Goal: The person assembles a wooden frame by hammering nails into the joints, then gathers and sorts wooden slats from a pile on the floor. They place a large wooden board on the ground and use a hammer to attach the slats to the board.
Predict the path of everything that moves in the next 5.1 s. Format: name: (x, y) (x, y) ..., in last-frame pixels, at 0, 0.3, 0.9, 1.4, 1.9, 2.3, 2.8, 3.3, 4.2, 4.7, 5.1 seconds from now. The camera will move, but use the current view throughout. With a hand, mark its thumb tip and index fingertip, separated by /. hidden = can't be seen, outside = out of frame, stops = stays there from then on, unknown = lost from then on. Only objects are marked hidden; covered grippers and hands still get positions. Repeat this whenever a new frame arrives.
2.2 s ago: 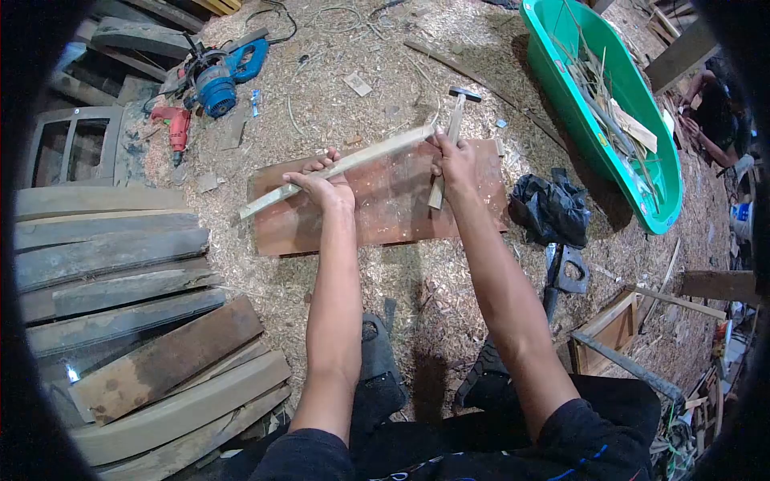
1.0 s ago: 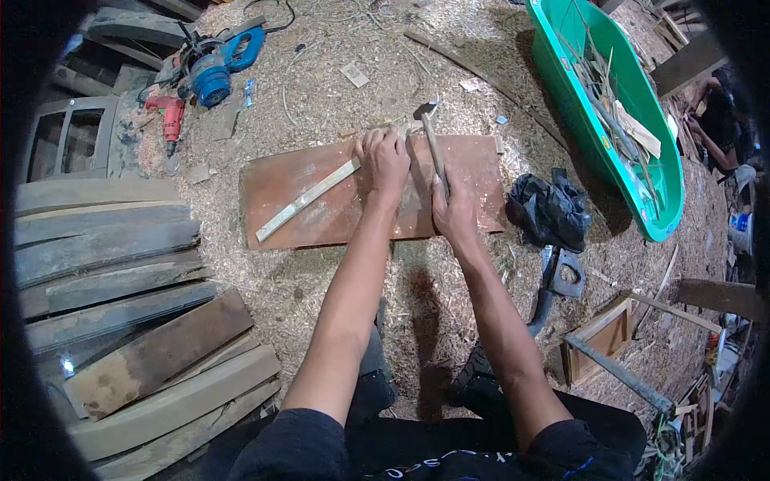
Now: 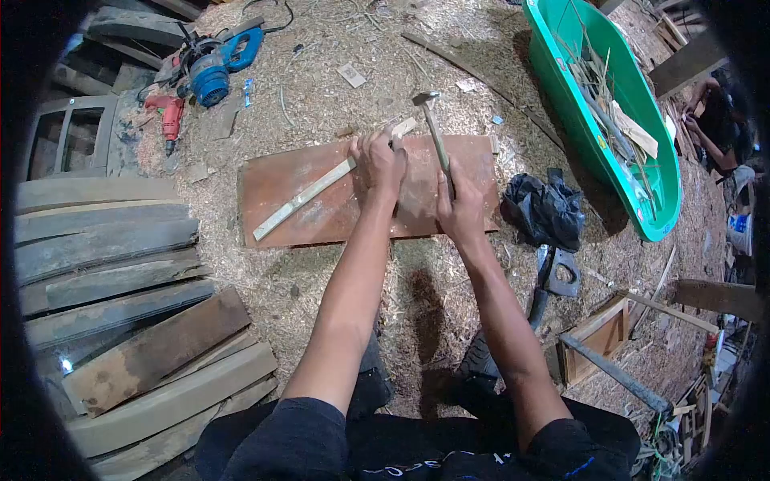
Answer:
wooden-handled hammer: (437, 139) (429, 138) (431, 133) (424, 139) (423, 147) (431, 136) (427, 147) (428, 139) (451, 148) (430, 159) (423, 161)
right hand: (443, 179)/(448, 159) (437, 179)/(444, 159) (438, 174)/(447, 154) (438, 179)/(443, 158) (435, 180)/(442, 161) (440, 174)/(446, 151) (438, 188)/(442, 170) (436, 178)/(443, 159) (444, 175)/(450, 161) (434, 192)/(440, 173) (432, 187)/(440, 166)

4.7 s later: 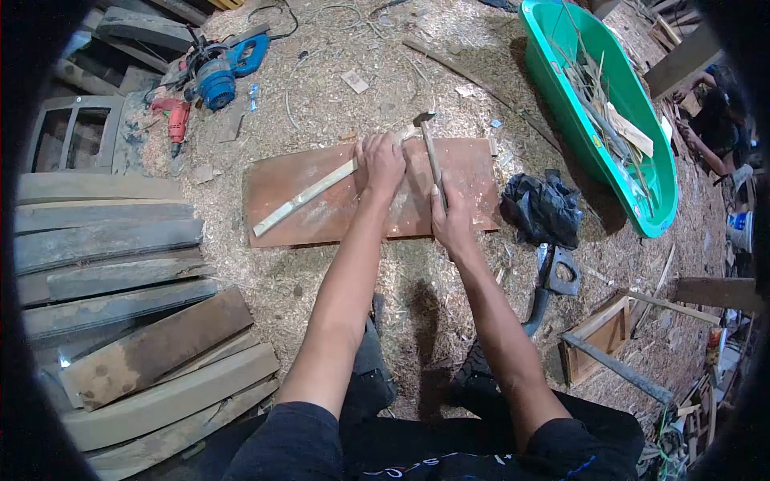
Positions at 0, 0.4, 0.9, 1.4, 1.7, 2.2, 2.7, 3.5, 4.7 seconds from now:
pale wooden slat: (333, 178) (335, 177) (335, 179) (336, 180) (335, 178) (342, 167) (372, 190) (415, 179) (360, 170)
wooden-handled hammer: (432, 154) (425, 155) (423, 144) (422, 142) (426, 143) (469, 151) (478, 192) (478, 192) (460, 160)
left hand: (398, 144)/(392, 132) (400, 141)/(393, 132) (398, 141)/(390, 135) (398, 142)/(390, 138) (401, 141)/(393, 138) (404, 121)/(399, 132) (427, 126)/(425, 142) (431, 150)/(432, 175) (380, 144)/(378, 168)
right hand: (436, 191)/(441, 173) (434, 186)/(441, 166) (434, 187)/(438, 167) (433, 181)/(438, 164) (436, 179)/(441, 165) (442, 144)/(450, 134) (442, 129)/(445, 125) (470, 115)/(472, 115) (449, 176)/(463, 172)

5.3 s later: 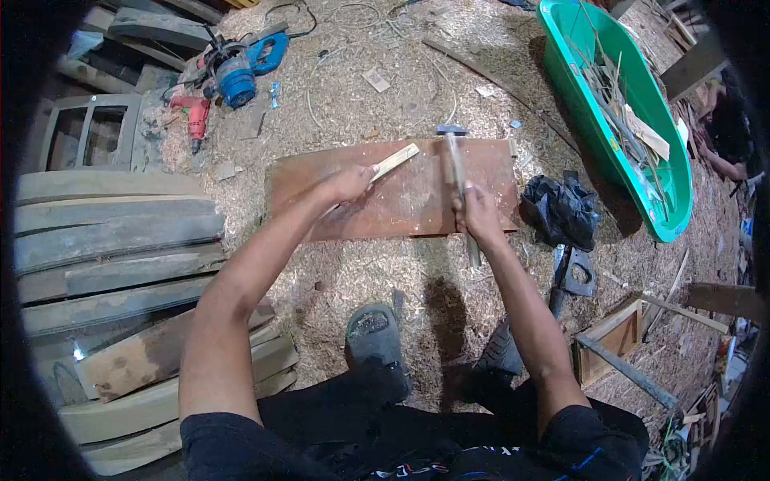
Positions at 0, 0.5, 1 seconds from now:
wooden-handled hammer: (458, 176) (456, 167) (425, 185)
right hand: (460, 188)/(449, 197) (459, 193)/(459, 189) (444, 212)/(441, 187)

